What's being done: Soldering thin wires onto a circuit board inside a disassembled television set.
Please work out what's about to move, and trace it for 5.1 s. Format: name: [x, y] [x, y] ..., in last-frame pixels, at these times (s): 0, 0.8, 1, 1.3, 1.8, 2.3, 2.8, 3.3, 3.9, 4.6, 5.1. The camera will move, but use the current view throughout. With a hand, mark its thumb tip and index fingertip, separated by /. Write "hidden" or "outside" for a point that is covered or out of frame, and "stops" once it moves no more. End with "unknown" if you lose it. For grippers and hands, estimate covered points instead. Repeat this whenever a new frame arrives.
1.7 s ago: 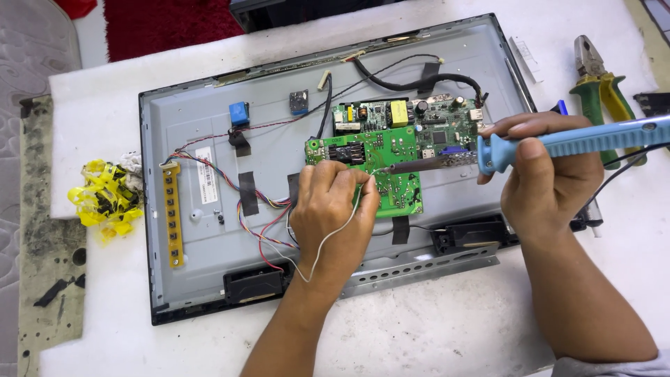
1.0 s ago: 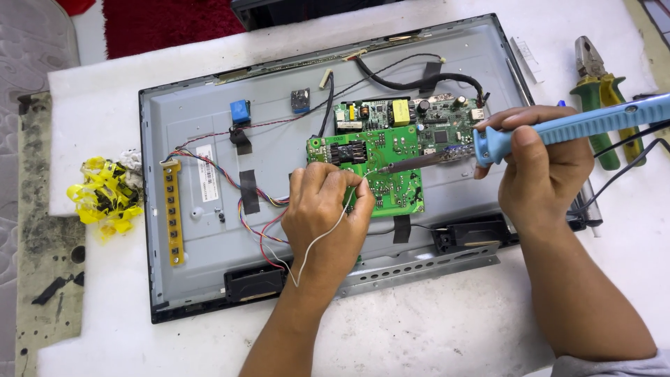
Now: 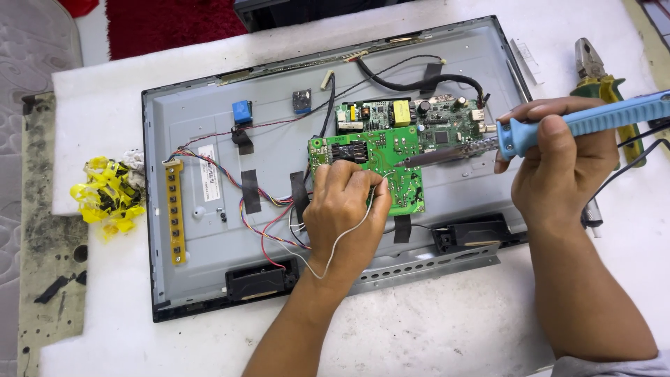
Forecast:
blue soldering iron: [540, 133] [535, 133] [540, 131] [535, 132] [542, 131] [556, 126] [564, 129] [580, 107] [529, 70] [528, 83] [517, 83]
thin silver solder wire: [343, 234] [319, 232] [323, 235] [336, 233] [337, 233] [356, 232] [334, 230] [283, 211] [281, 163] [301, 170] [324, 177]
left hand: [378, 180]/[376, 186] [353, 183]/[353, 186] [363, 184]/[360, 190] [370, 182]/[366, 186] [371, 181]/[368, 187] [397, 181]/[393, 185] [369, 176]/[366, 181] [329, 160]/[330, 164] [336, 133]/[331, 137] [346, 126]/[339, 127] [362, 141]/[357, 139]
right hand: [551, 117]/[538, 115] [536, 117]/[522, 118] [552, 114]/[539, 113] [539, 118]/[526, 117] [551, 113]/[539, 113] [571, 105]/[560, 107] [585, 107]/[569, 105] [595, 83]/[582, 89] [524, 47]/[507, 58] [551, 56]/[530, 62] [516, 63]/[499, 73]

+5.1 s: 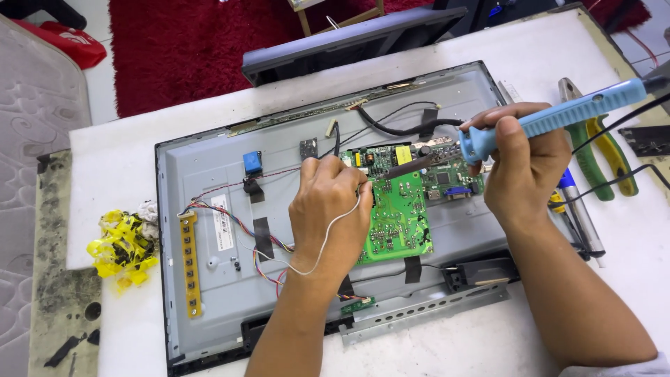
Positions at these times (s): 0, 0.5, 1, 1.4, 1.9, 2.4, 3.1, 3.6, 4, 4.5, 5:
blue soldering iron: [510, 133] [510, 138] [507, 138] [510, 139] [510, 137] [515, 135] [517, 137] [511, 140] [515, 139] stops
left hand: [368, 185]/[363, 183] [365, 182]/[361, 181] [368, 185]/[363, 188] [368, 185]/[364, 192] [359, 184]/[353, 188] [353, 185]/[348, 187] [361, 190]/[360, 195] [368, 192]/[366, 196] [363, 195]/[360, 197] [356, 189]/[355, 193] [363, 191]/[361, 194]
right hand: [507, 117]/[492, 123] [506, 123]/[492, 125] [503, 123]/[491, 126] [508, 123]/[494, 125] [507, 121]/[494, 125] [514, 119]/[499, 124] [514, 123]/[501, 125] [509, 125]/[494, 127] [513, 125]/[500, 126] [515, 129]/[499, 129] [515, 131]/[499, 132]

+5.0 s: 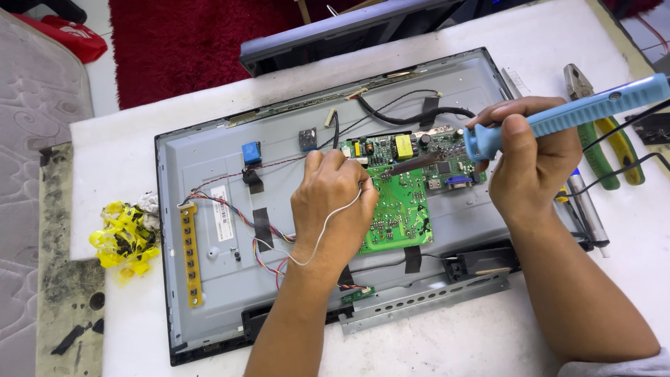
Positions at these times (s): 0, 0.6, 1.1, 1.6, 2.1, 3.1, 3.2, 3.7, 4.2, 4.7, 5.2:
blue soldering iron: [519, 130] [519, 130] [512, 133] [514, 130] [497, 135] [506, 129] [500, 133] [527, 118] [475, 146] [449, 155] [455, 154]
thin silver solder wire: [331, 215] [325, 214] [331, 215] [315, 213] [312, 210] [307, 210] [307, 210] [243, 209] [246, 203] [262, 203] [273, 203]
left hand: [362, 181]/[360, 185] [361, 184]/[360, 189] [366, 184]/[363, 189] [350, 179]/[348, 180] [351, 177]/[347, 183] [345, 176]/[342, 176] [352, 180]/[349, 183] [293, 166]/[292, 171] [306, 182]/[306, 187] stops
right hand: [516, 117]/[500, 118] [516, 116]/[500, 118] [507, 119]/[494, 118] [512, 115]/[497, 118] [492, 123]/[477, 123] [501, 118]/[488, 118] [496, 121]/[482, 121] [540, 99]/[526, 102] [468, 143]/[453, 135] [444, 155]/[434, 144] [449, 152]/[440, 143]

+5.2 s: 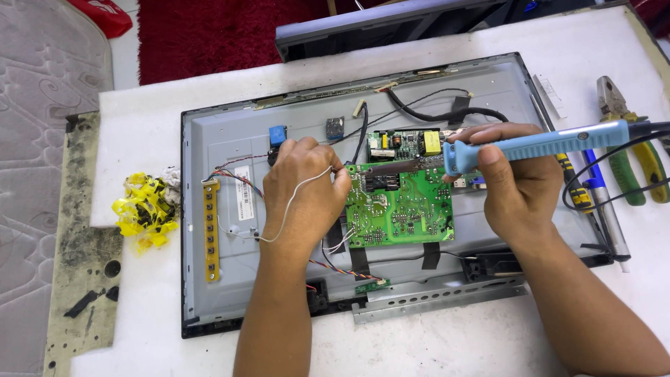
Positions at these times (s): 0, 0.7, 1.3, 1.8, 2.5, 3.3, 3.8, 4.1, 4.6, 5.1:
blue soldering iron: [491, 152] [490, 155] [492, 154] [490, 156] [479, 159] [482, 156] [495, 154] stops
thin silver solder wire: [296, 188] [292, 186] [293, 186] [292, 186] [274, 183] [281, 185] [277, 183] [284, 185] stops
left hand: [334, 172]/[334, 176] [345, 182]/[343, 186] [338, 177]/[336, 182] [341, 177]/[338, 181] [331, 177]/[327, 184] [333, 176]/[330, 181] [334, 175]/[332, 182] [345, 181]/[344, 185] [343, 178]/[343, 183] [341, 175]/[340, 181]
right hand: [487, 149]/[476, 141] [485, 155]/[475, 141] [486, 152]/[478, 141] [484, 155]/[476, 141] [472, 157]/[465, 146] [476, 154]/[469, 141] [491, 151]/[483, 140] stops

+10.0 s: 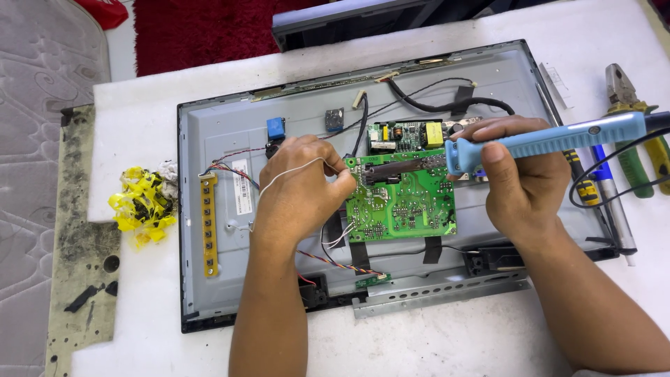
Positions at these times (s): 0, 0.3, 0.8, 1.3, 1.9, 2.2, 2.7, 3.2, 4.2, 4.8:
thin silver solder wire: [276, 178] [284, 179] [280, 179] [280, 177] [288, 179] [279, 178] [291, 180] [287, 179] stops
left hand: [341, 176]/[341, 182] [341, 179]/[343, 185] [336, 176]/[335, 182] [342, 182]/[345, 186] [339, 181]/[339, 185] [341, 181]/[342, 185] [340, 180]/[341, 185] [341, 184]/[342, 189] [344, 187]/[343, 194] [341, 190]/[341, 197]
right hand: [492, 144]/[480, 136] [487, 146]/[476, 136] [490, 147]/[477, 139] [483, 148]/[473, 138] [483, 149]/[473, 140] [484, 149]/[474, 138] [484, 150]/[472, 140] stops

